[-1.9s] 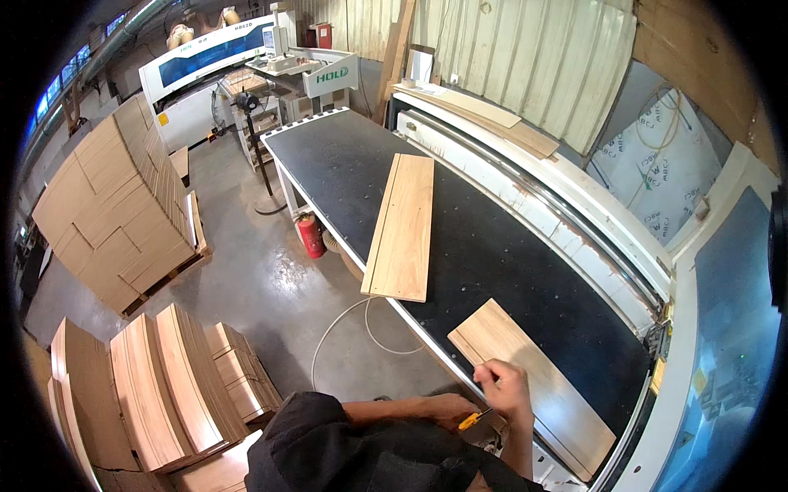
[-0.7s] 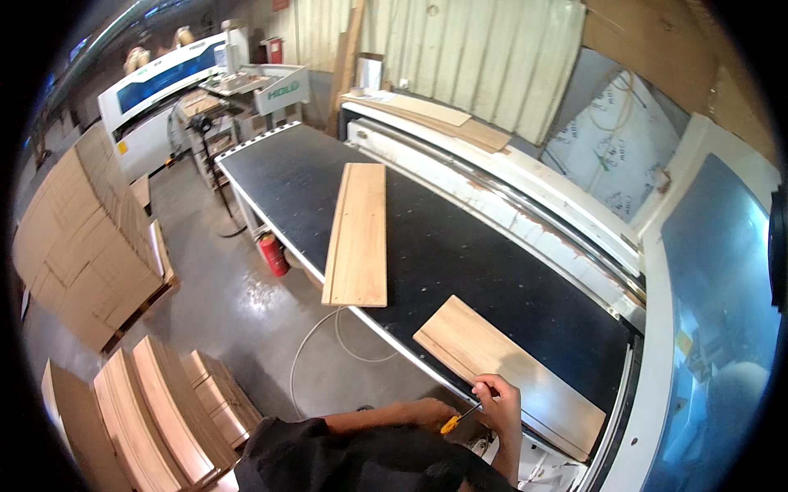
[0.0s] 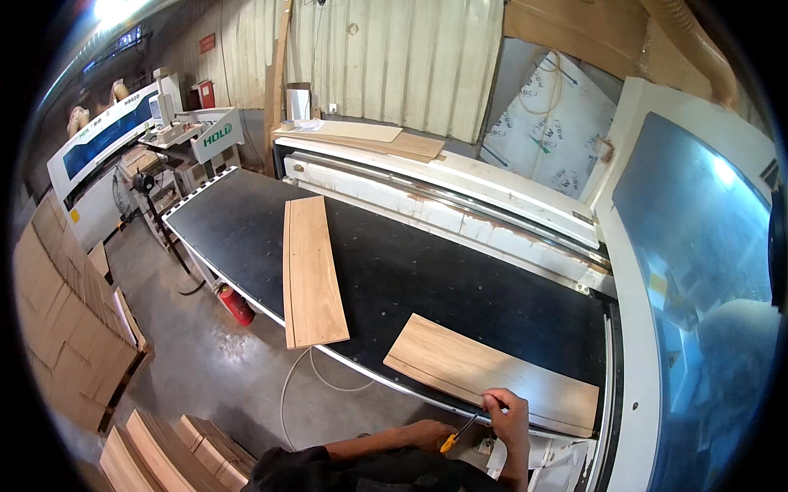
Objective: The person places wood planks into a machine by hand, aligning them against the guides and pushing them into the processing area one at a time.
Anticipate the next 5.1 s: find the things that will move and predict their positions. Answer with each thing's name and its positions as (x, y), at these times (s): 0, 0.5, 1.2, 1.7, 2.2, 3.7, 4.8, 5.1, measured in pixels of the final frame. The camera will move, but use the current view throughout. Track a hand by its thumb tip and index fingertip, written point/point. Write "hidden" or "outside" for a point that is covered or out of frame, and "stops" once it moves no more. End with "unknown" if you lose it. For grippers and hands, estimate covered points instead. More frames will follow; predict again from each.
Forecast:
yellow-handled screwdriver: (458, 434) (456, 431) (451, 425) (449, 425) (446, 433) (447, 443) (447, 448) (443, 453)
left hand: (441, 454)/(457, 437) (441, 453)/(455, 436) (440, 448)/(449, 432) (441, 446)/(449, 429) (433, 454)/(447, 439) (424, 456)/(433, 448) (422, 460)/(435, 449) (430, 454)/(447, 446)
right hand: (487, 396)/(484, 396) (480, 397)/(481, 399) (471, 393)/(473, 395) (467, 396)/(471, 399) (460, 404)/(462, 407) (454, 420)/(456, 425) (447, 427)/(450, 435) (436, 429)/(442, 433)

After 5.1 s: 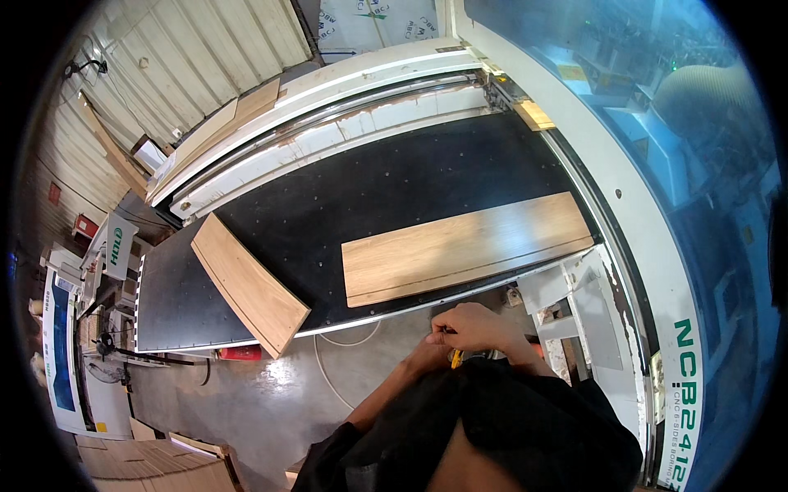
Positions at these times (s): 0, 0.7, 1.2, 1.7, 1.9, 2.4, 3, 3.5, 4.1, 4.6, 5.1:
yellow-handled screwdriver: (457, 354) (453, 347) (458, 347) (467, 341) (468, 343) (485, 331) (507, 260) (500, 226) (516, 231) (516, 248) (613, 274)
grooved light wood plank: (533, 116) (533, 116) (533, 116) (533, 116) (533, 116) (533, 116) (533, 116) (533, 116) (447, 91) (380, 171) (348, 161)
left hand: (459, 351)/(468, 335) (455, 358)/(460, 343) (459, 362)/(462, 348) (460, 359)/(463, 345) (462, 358)/(466, 343) (470, 356)/(472, 340) (505, 308)/(499, 289) (454, 195)/(453, 179) (451, 156)/(445, 139) (322, 186)/(315, 186) (431, 173)/(417, 154)
right hand: (432, 339)/(443, 335) (440, 326)/(447, 327) (460, 328)/(461, 325) (460, 329)/(468, 326) (458, 326)/(470, 326) (478, 320)/(478, 318) (494, 280)/(493, 269) (501, 249)/(505, 256) (517, 255)/(522, 266) (511, 275)/(513, 280) (599, 283)/(601, 285)

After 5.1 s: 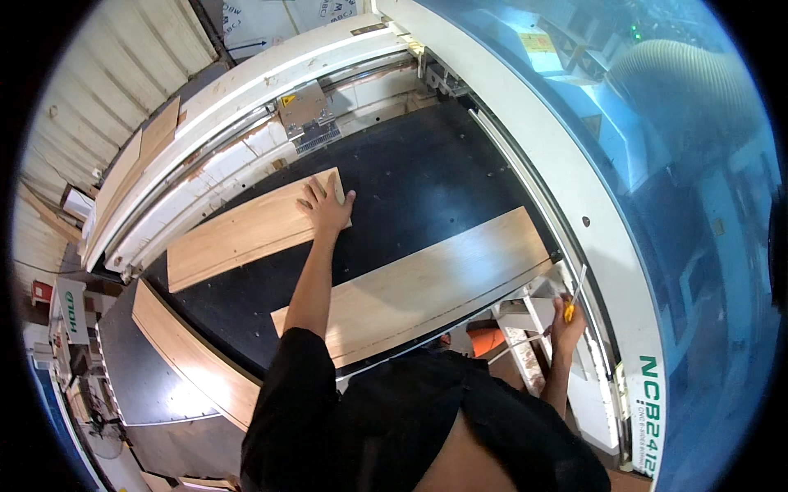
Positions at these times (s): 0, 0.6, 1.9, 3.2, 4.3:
yellow-handled screwdriver: (574, 299) (579, 329) hidden hidden hidden
grooved light wood plank: (249, 231) (214, 259) (208, 275) stops
grooved light wood plank: (425, 289) (425, 289) (385, 139) (394, 129) (389, 127)
left hand: (355, 194)/(336, 173) (269, 273)/(251, 252) (320, 202)/(313, 189) (330, 190)/(305, 181) (332, 192)/(309, 181)
right hand: (558, 302)/(560, 302) (494, 323)/(510, 302) (435, 149)/(434, 127) (423, 150)/(453, 127) (426, 150)/(455, 127)

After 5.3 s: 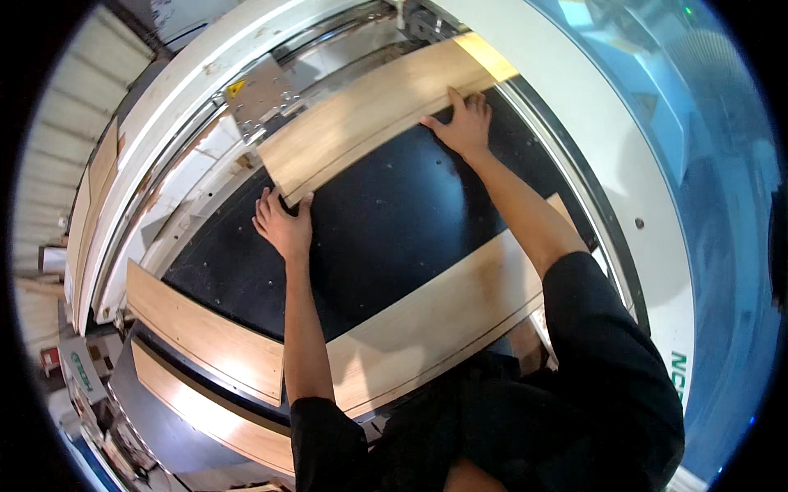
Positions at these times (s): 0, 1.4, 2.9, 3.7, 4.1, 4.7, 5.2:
grooved light wood plank: (197, 337) (197, 337) (188, 342) (207, 378) (220, 415) (215, 461) (206, 438)
grooved light wood plank: (388, 106) (368, 107) (434, 173) stops
left hand: (309, 198)/(276, 190) (314, 197)/(281, 189) (289, 362)/(256, 375) (270, 415)/(263, 402) (289, 457)/(271, 438) (310, 483)/(293, 470) (300, 456)/(273, 465)
right hand: (420, 119)/(451, 88) (425, 120)/(457, 88) (300, 311)/(286, 285) (278, 371)/(278, 360) (303, 411)/(286, 388) (298, 453)/(285, 429) (300, 431)/(277, 405)

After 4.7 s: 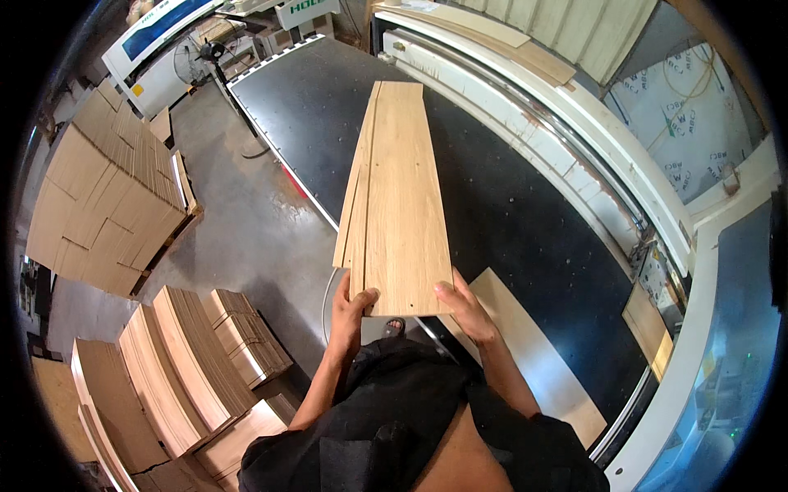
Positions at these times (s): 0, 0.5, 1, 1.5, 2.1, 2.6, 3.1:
grooved light wood plank: (400, 178) (386, 165) (391, 165) (395, 168) (393, 167) (395, 168) (403, 172)
left hand: (372, 291)/(367, 268) (358, 272)/(335, 237) (351, 280)/(352, 241) (346, 276)/(349, 234) (341, 271)/(350, 229) (344, 272)/(352, 228) (346, 273)/(353, 223)
right hand: (437, 284)/(432, 265) (409, 276)/(427, 252) (400, 276)/(410, 263) (390, 276)/(401, 265) (389, 273)/(402, 258) (391, 272)/(405, 258) (399, 270)/(408, 256)

